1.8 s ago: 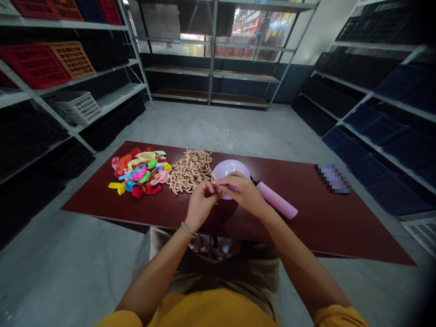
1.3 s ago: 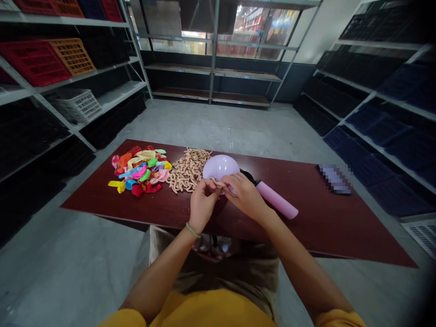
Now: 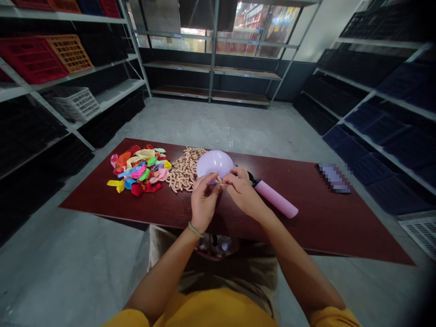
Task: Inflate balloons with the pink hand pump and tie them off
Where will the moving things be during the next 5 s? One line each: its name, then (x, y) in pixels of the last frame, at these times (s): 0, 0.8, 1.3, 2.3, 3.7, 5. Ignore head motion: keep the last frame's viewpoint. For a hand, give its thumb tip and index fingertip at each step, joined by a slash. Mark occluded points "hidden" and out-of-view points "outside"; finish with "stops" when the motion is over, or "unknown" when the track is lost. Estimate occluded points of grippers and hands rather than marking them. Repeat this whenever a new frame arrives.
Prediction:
lavender balloon: (215, 164) (219, 165) (214, 164) (221, 159) (216, 163) (223, 172)
left hand: (219, 186)/(219, 176) (218, 181)/(214, 178) (219, 183)/(217, 181) (208, 177)/(199, 182) (218, 187)/(214, 185) (216, 183)/(213, 174)
right hand: (227, 184)/(223, 187) (227, 184)/(218, 181) (224, 182)/(221, 185) (226, 194)/(224, 196) (223, 182)/(217, 181) (229, 187)/(223, 185)

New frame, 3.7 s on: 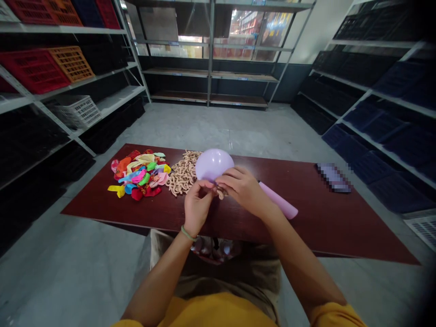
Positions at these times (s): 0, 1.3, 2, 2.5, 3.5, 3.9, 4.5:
lavender balloon: (215, 165) (221, 174) (218, 170) (221, 171) stops
left hand: (217, 189)/(213, 187) (215, 186)/(212, 177) (215, 187)/(213, 180) (219, 189)/(217, 180) (223, 194)/(219, 179) (224, 193)/(221, 179) (219, 190)/(217, 177)
right hand: (221, 184)/(216, 184) (228, 189)/(222, 187) (220, 191)/(217, 185) (224, 189)/(219, 183) (236, 186)/(232, 184) (228, 191)/(230, 189) (231, 199)/(229, 203)

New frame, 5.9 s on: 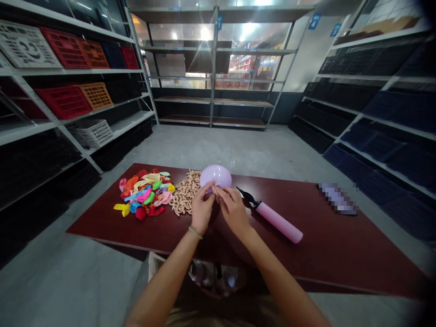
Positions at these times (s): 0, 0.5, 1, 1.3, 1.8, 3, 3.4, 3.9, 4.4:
lavender balloon: (216, 177) (213, 156) hidden hidden hidden hidden hidden hidden hidden
pink hand pump: (276, 220) (276, 220) (276, 220) (276, 220) (278, 223) (232, 218) (227, 219) (219, 213) (223, 230)
pink balloon: hidden (164, 197) (164, 197) (164, 197) (167, 197) (217, 209) (208, 209) (201, 209) (179, 195)
short tan string: (215, 191) (212, 163) hidden hidden hidden hidden hidden hidden hidden
left hand: (215, 193)/(213, 182) (216, 164)/(213, 158) (202, 181)/(207, 177) (162, 189)/(164, 187) (165, 195)/(166, 198) (205, 202)/(216, 210) (209, 215)/(225, 224) (199, 205)/(202, 206) (186, 193)/(188, 193)
right hand: (222, 199)/(215, 187) (224, 200)/(220, 191) (219, 204)/(214, 201) (222, 210)/(219, 210) (253, 213)/(254, 201) (221, 210)/(222, 198) (215, 215)/(216, 198) (217, 224)/(217, 204) (227, 237)/(219, 217)

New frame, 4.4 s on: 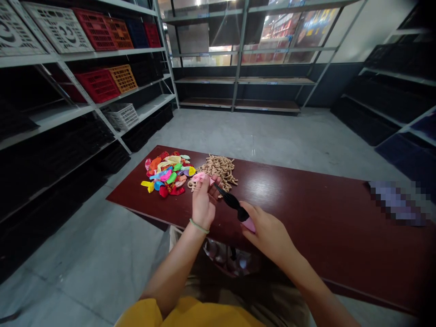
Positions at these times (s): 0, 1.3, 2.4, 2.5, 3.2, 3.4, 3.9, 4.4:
pink hand pump: (244, 218) (240, 219) (243, 225) (254, 233) (240, 220) (239, 224) (253, 234) (237, 225)
pink balloon: (201, 178) (209, 183) (188, 167) (188, 163) (203, 169) (196, 166) (181, 165) (193, 166)
left hand: (207, 176)/(209, 177) (208, 180)/(213, 183) (200, 171)/(202, 176) (202, 169)/(203, 174) (214, 178)/(216, 184) (205, 175)/(208, 181) (195, 171)/(198, 177) (203, 176)/(206, 183)
right hand: (248, 226)/(240, 205) (242, 226)/(235, 205) (255, 243)/(250, 216) (268, 252)/(261, 223) (245, 233)/(244, 210) (248, 240)/(246, 215) (264, 251)/(262, 226) (244, 241)/(245, 215)

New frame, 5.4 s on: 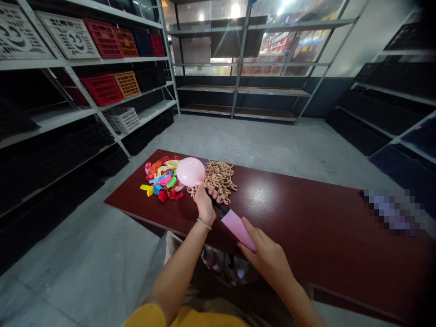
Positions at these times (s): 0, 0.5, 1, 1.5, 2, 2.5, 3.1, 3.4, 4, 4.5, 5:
pink hand pump: (236, 226) (253, 238) (236, 206) (255, 219) (232, 204) (248, 226) (242, 222) (238, 226) (257, 233) (238, 216) (251, 229)
pink balloon: (191, 172) (179, 169) (198, 159) (184, 162) (181, 163) (183, 167) (196, 166) (187, 174) (173, 167) (186, 170) (185, 169)
left hand: (202, 180)/(206, 187) (190, 175)/(194, 181) (209, 172)/(213, 178) (199, 172)/(202, 177) (199, 173)/(202, 179) (203, 175)/(207, 181) (210, 180)/(215, 188) (205, 182)/(210, 189) (191, 178)/(194, 184) (205, 184)/(208, 189) (205, 184)/(209, 190)
right hand: (244, 242)/(244, 218) (265, 253)/(261, 230) (242, 219)/(241, 200) (268, 234)/(264, 220) (239, 218)/(238, 201) (256, 240)/(255, 219) (249, 232)/(250, 214) (245, 237)/(246, 217) (264, 245)/(262, 224) (241, 227)/(242, 209) (258, 240)/(257, 222)

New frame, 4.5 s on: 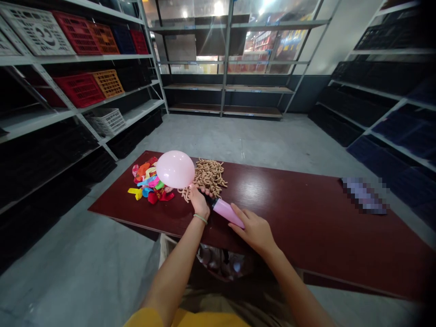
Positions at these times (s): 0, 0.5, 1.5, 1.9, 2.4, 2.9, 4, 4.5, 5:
pink hand pump: (226, 212) (239, 223) (278, 205) (278, 205) (278, 206) (303, 219) stops
pink balloon: (175, 170) (174, 169) (190, 161) (214, 159) (221, 166) (230, 177) (244, 205) (239, 220) (233, 228)
short tan string: hidden hidden hidden hidden hidden hidden hidden (207, 167) (228, 172)
left hand: (195, 183)/(199, 188) (195, 183)/(199, 189) (200, 178)/(204, 186) (213, 186)/(214, 195) (218, 189)/(218, 199) (227, 196)/(226, 209) (206, 183)/(210, 182) (208, 167)/(206, 167) (215, 159)/(214, 160)
right hand: (233, 223)/(233, 205) (249, 233)/(247, 216) (286, 219)/(287, 203) (280, 216)/(284, 200) (280, 215)/(284, 198) (234, 204)/(223, 194) (245, 188)/(242, 190) (248, 188)/(243, 192) (245, 189)/(242, 196)

